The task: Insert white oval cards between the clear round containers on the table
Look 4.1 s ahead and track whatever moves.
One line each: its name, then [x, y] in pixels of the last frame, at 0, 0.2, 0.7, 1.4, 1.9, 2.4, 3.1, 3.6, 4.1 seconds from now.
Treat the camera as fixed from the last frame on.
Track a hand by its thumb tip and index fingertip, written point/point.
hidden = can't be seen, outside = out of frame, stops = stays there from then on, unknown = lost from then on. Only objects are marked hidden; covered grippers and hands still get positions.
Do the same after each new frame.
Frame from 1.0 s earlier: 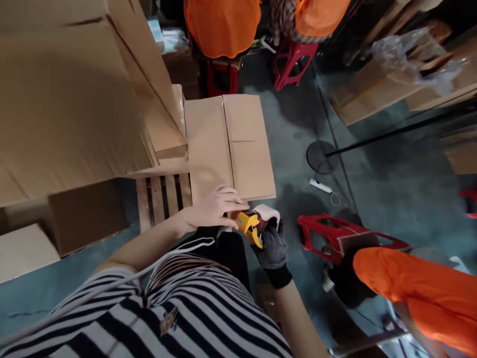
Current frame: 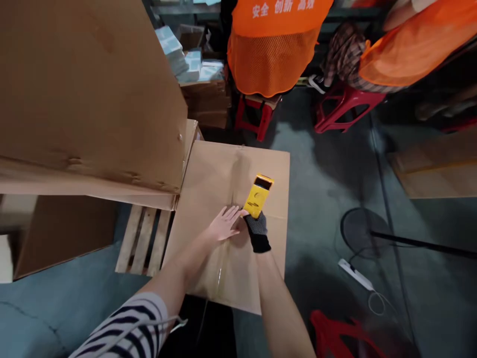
yellow tape dispenser: [258, 197] [251, 185] [252, 192] [235, 188] [235, 188] [236, 174] [239, 174] [220, 280] hidden
left hand: [239, 232]/[241, 215] [226, 208]/[232, 206] [246, 157]/[241, 144] [243, 148]/[242, 145] [240, 170]/[237, 171] [243, 128]/[242, 131] [243, 148]/[244, 144] [241, 189]/[243, 176] [232, 249]/[234, 228]
right hand: [243, 210]/[245, 207] [239, 195]/[240, 194] [235, 201]/[238, 199] [225, 198]/[229, 193] [224, 200]/[228, 195] [227, 183]/[229, 185] [229, 185]/[229, 187] [208, 300]/[209, 299] unknown

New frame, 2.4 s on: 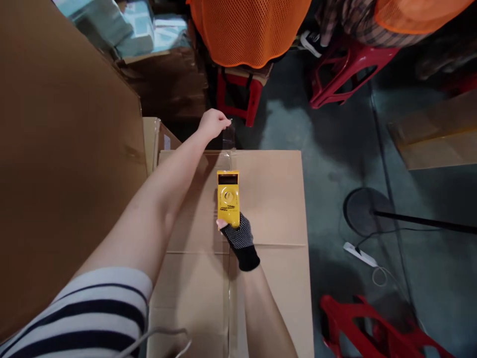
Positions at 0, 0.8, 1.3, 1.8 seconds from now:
yellow tape dispenser: [228, 199] [233, 202] outside hidden
left hand: [227, 122]/[226, 126] [231, 153]/[232, 144] [238, 219]/[239, 196] [239, 304]/[237, 271]
right hand: [217, 220]/[221, 216] [221, 225]/[221, 223] outside unknown

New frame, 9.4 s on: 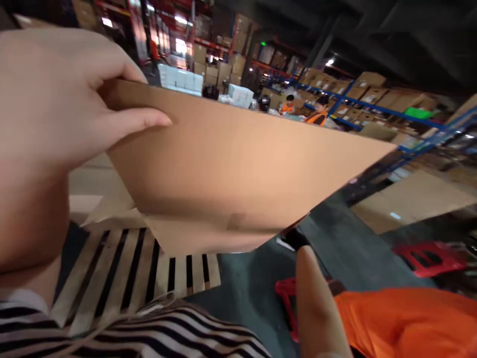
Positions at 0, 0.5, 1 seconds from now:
brown cardboard box: hidden [229, 219] [224, 195]

